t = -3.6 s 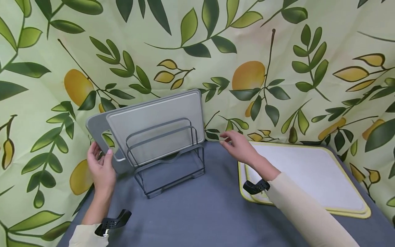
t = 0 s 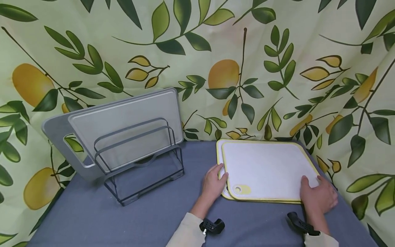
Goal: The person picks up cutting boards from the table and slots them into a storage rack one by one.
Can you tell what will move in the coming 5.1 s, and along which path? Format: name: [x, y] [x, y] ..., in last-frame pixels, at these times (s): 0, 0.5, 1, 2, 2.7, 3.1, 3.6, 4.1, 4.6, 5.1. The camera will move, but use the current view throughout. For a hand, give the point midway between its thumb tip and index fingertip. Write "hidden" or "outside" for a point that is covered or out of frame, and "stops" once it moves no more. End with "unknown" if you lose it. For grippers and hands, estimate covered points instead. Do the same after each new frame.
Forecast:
small white cutting board with yellow rim: [270, 170] [267, 169] [266, 170] [262, 169] [260, 169] [260, 169] [259, 169] [255, 171] stops
left hand: [228, 170] [227, 169] [227, 169] [222, 167] [219, 166] [220, 167] [217, 166] stops
right hand: [321, 178] [319, 178] [318, 178] [315, 179] [315, 179] [314, 179] [314, 181] [312, 180] stops

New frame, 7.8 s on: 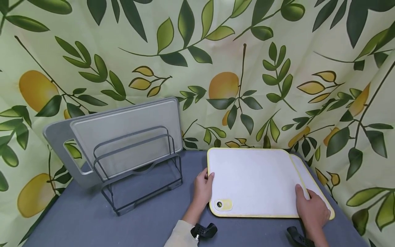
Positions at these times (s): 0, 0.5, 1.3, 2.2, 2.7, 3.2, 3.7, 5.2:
small white cutting board with yellow rim: [254, 181] [253, 181] [252, 182] [253, 182] [253, 182] [252, 180] [251, 179] [247, 170]
left hand: [215, 172] [214, 173] [213, 173] [213, 174] [213, 173] [210, 171] [208, 168] [201, 156]
right hand: [308, 189] [308, 190] [306, 192] [308, 193] [309, 193] [306, 192] [305, 191] [303, 180]

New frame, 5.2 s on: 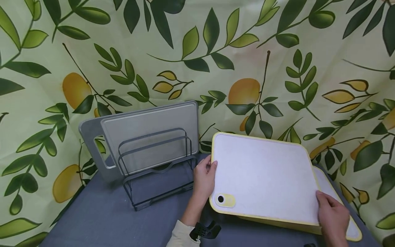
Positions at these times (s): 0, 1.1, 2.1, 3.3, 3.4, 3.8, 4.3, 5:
small white cutting board with yellow rim: [264, 177] [258, 176] [229, 167] [192, 154] [190, 151] [180, 143] [167, 128] [151, 115]
left hand: [218, 159] [206, 161] [174, 157] [133, 146] [129, 145] [120, 137] [104, 124] [87, 113]
right hand: [325, 193] [321, 182] [294, 173] [253, 153] [250, 151] [242, 139] [229, 122] [214, 110]

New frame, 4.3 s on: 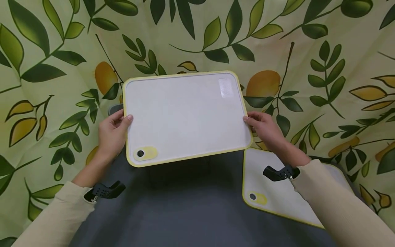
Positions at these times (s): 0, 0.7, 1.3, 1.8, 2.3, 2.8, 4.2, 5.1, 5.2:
small white cutting board with yellow rim: [186, 117] [172, 105] [167, 94] [163, 91] [162, 90] [160, 91] [161, 104] [162, 112] [162, 113]
left hand: [130, 111] [116, 100] [110, 90] [109, 86] [108, 85] [106, 88] [111, 102] [113, 113] [113, 115]
right hand: [246, 115] [232, 103] [226, 94] [223, 93] [221, 93] [218, 94] [218, 106] [217, 113] [218, 114]

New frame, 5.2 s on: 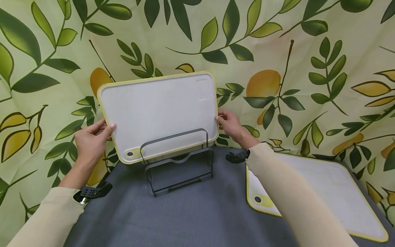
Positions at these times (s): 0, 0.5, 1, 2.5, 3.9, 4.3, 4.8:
small white cutting board with yellow rim: [160, 117] [161, 121] [162, 125] [166, 136] stops
left hand: [110, 121] [113, 128] [114, 133] [119, 149] [172, 159] [208, 165] [233, 172]
right hand: [217, 115] [216, 118] [217, 123] [216, 136] [287, 175] [316, 189] [344, 199]

